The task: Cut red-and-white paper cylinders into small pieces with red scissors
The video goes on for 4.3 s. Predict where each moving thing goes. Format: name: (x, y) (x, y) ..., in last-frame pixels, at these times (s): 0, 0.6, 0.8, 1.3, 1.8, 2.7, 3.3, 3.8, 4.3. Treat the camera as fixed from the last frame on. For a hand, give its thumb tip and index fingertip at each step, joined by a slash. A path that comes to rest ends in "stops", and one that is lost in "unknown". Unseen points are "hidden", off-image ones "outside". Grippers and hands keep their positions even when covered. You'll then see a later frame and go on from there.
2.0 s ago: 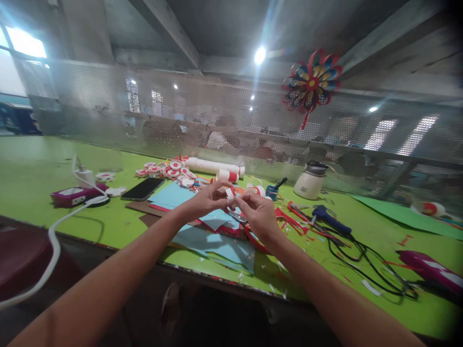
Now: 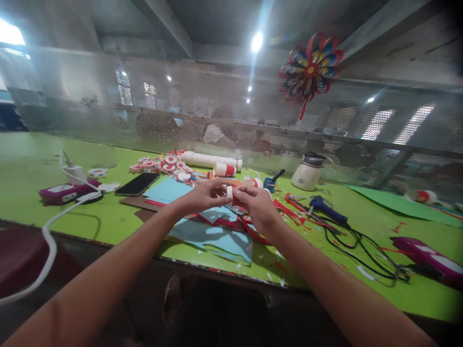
left hand: (231, 201)/(237, 187) (229, 200)/(235, 184) (227, 201)/(233, 184) (228, 201)/(234, 183) (228, 203)/(236, 184) (229, 206)/(234, 189) (229, 204)/(232, 190) (189, 161)/(191, 159) (178, 167)/(174, 166)
right hand: (233, 192)/(233, 195) (231, 195)/(228, 199) (231, 195)/(227, 200) (233, 193)/(227, 197) (233, 193)/(228, 196) (226, 198)/(227, 203) (224, 197)/(224, 205) (230, 194)/(231, 204) (227, 200)/(228, 210)

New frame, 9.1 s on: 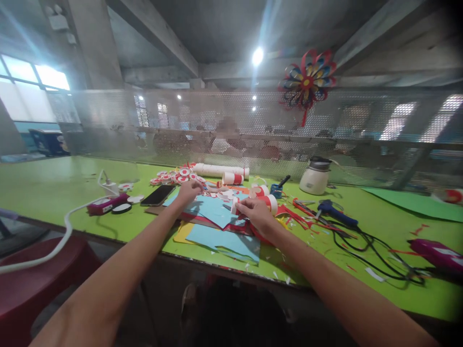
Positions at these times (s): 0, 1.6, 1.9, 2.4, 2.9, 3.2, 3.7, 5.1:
short red-and-white paper ring: (235, 205) hidden hidden hidden (254, 192) (270, 194) hidden hidden
left hand: (201, 190)/(204, 190) (211, 181)/(212, 180) (193, 190)/(190, 182) (194, 196)/(190, 189) (193, 196)/(191, 192) (192, 196)/(188, 188) unknown
right hand: (236, 205)/(237, 213) (238, 206)/(236, 209) (235, 209)/(233, 214) (233, 212)/(232, 219) (255, 190)/(251, 196) (266, 190)/(264, 195) (274, 194)/(272, 196) (263, 200)/(260, 198)

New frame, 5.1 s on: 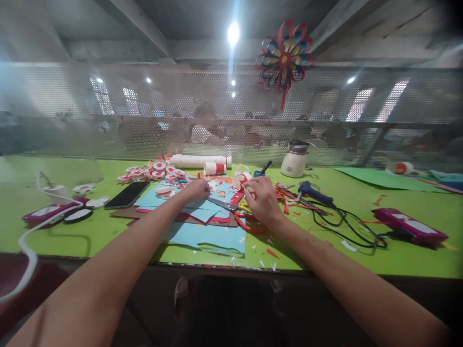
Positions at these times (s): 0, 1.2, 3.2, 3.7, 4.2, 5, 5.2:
left hand: (207, 194)/(208, 195) (192, 191)/(194, 190) (192, 191)/(195, 191) (187, 191)/(190, 191) (196, 188)/(191, 190) (192, 187)/(193, 190) (196, 187)/(197, 187)
right hand: (247, 189)/(243, 187) (248, 217)/(240, 210) (240, 217)/(240, 209) stops

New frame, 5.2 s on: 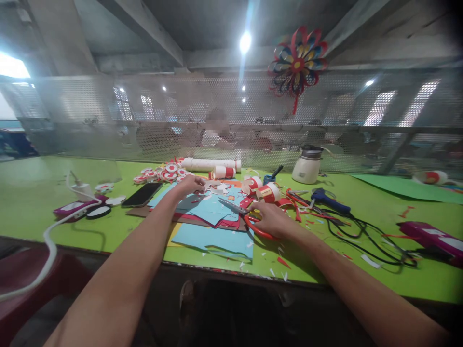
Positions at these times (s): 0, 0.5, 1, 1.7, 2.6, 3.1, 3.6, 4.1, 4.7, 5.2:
red-handled scissors: (246, 215) (258, 197) (254, 210) (250, 212) (250, 213) stops
small red paper strip: hidden (216, 168) (217, 170) (214, 176) (214, 176) (215, 178) stops
left hand: (206, 190)/(206, 189) (221, 171)/(221, 169) (217, 174)/(216, 166) (217, 180)/(213, 168) (217, 180)/(210, 164) (217, 180)/(210, 167) (217, 181)/(218, 182) stops
right hand: (251, 222)/(249, 213) (254, 205)/(249, 188) (243, 210)/(245, 202) (240, 214)/(244, 204) (241, 213)/(243, 205) stops

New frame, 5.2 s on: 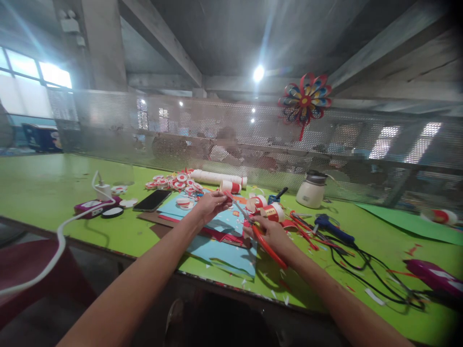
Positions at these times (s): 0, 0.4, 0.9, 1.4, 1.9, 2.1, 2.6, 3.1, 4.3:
left hand: (229, 198)/(229, 197) (228, 198)/(228, 198) (228, 198)/(228, 198) (228, 199)/(228, 198) (227, 198)/(225, 198) (226, 198)/(224, 197) (227, 199)/(226, 198) (220, 191)/(225, 191) (219, 192)/(225, 195)
right hand: (246, 229)/(248, 224) (246, 229)/(248, 225) (246, 228)/(247, 226) (246, 228)/(247, 228) (244, 225)/(246, 232) (244, 224)/(247, 232) (242, 223)/(250, 233) stops

